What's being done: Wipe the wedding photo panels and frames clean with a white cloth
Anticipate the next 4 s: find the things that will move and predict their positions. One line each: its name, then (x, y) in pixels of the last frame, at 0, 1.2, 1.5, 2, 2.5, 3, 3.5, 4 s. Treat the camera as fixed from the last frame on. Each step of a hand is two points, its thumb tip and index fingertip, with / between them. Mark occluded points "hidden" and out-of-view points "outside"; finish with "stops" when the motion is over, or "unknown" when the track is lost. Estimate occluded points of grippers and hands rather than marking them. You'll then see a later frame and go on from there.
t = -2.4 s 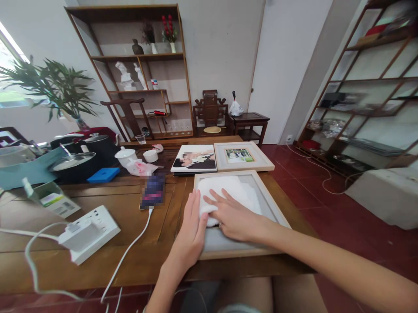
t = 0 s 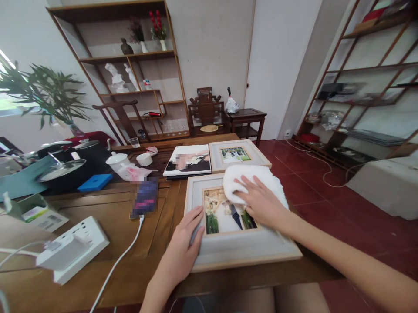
white cloth: (253, 188) (258, 226) (242, 175) (257, 225) (248, 185) (250, 223) (239, 192) (246, 223)
right hand: (247, 204)/(230, 193) (263, 257)/(232, 245) (239, 191)/(229, 186) (263, 258)/(242, 262) (248, 205)/(229, 196) (261, 254)/(228, 250) (239, 214)/(217, 203) (251, 255)/(225, 253)

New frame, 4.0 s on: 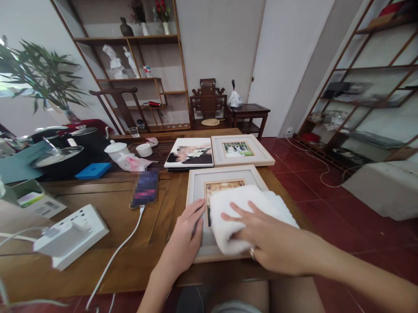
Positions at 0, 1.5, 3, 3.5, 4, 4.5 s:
white cloth: (251, 217) (281, 221) (271, 204) (254, 175) (255, 195) (247, 202)
right hand: (255, 248)/(228, 245) (292, 256)/(263, 253) (282, 229)/(251, 226) (258, 191)/(238, 184) (255, 220)/(235, 214) (248, 229)/(229, 219)

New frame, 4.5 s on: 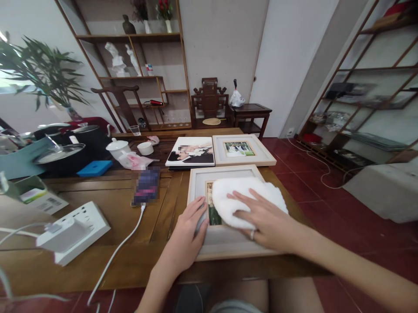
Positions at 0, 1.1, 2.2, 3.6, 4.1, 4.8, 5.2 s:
white cloth: (248, 202) (248, 186) (249, 190) (276, 200) (217, 172) (266, 183) (264, 220)
right hand: (249, 229)/(230, 218) (258, 201)/(236, 188) (251, 211)/(226, 197) (297, 228)/(265, 219) (218, 191)/(200, 184) (271, 203)/(249, 201) (292, 252)/(252, 247)

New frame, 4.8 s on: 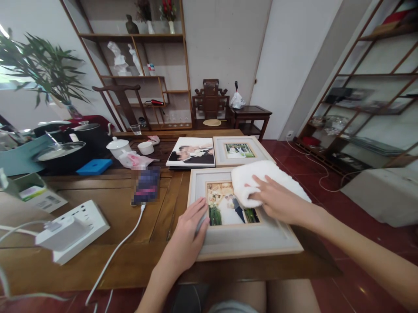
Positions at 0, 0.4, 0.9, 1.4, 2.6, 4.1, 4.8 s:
white cloth: (266, 184) (264, 221) (250, 173) (251, 224) (251, 198) (243, 182) (246, 184)
right hand: (271, 204)/(249, 202) (291, 253)/(252, 248) (252, 190)/(234, 182) (270, 257)/(233, 247) (261, 219)/(234, 210) (246, 202)/(223, 194) (250, 204)/(227, 193)

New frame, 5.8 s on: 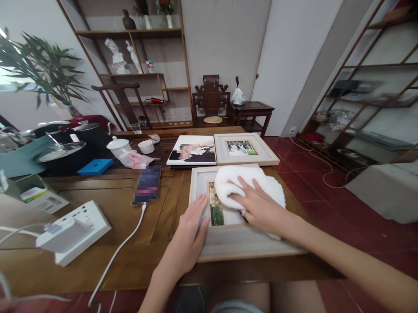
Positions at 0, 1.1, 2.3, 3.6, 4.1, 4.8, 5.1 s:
white cloth: (249, 188) (285, 220) (251, 173) (263, 199) (256, 182) (247, 179) (244, 175)
left hand: (208, 219)/(209, 198) (207, 217)/(205, 194) (208, 219)/(212, 204) stops
right hand: (249, 211)/(224, 197) (305, 256)/(268, 253) (255, 184)/(235, 185) (263, 222)/(240, 209) (251, 204)/(234, 195) (247, 196)/(230, 187) (241, 194)/(224, 187)

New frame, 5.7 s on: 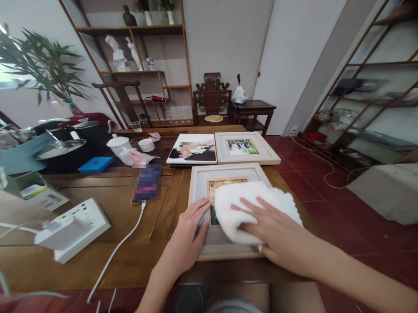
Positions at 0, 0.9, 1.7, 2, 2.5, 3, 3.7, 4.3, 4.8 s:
white cloth: (255, 210) (265, 249) (246, 177) (260, 239) (244, 169) (257, 222) (225, 174) (257, 218) (271, 185)
left hand: (209, 218)/(215, 204) (209, 218)/(212, 202) (208, 218)/(212, 202) (206, 218)/(212, 202) (207, 218)/(214, 204) (205, 218)/(211, 200) (203, 214)/(196, 188) (205, 214)/(201, 192) (209, 218)/(211, 200)
right hand: (262, 241)/(234, 229) (278, 294)/(237, 278) (243, 199)/(227, 193) (264, 283)/(236, 274) (241, 186)/(224, 177) (260, 258)/(233, 258) (214, 193)/(203, 187) (268, 254)/(241, 253) (271, 204)/(259, 196)

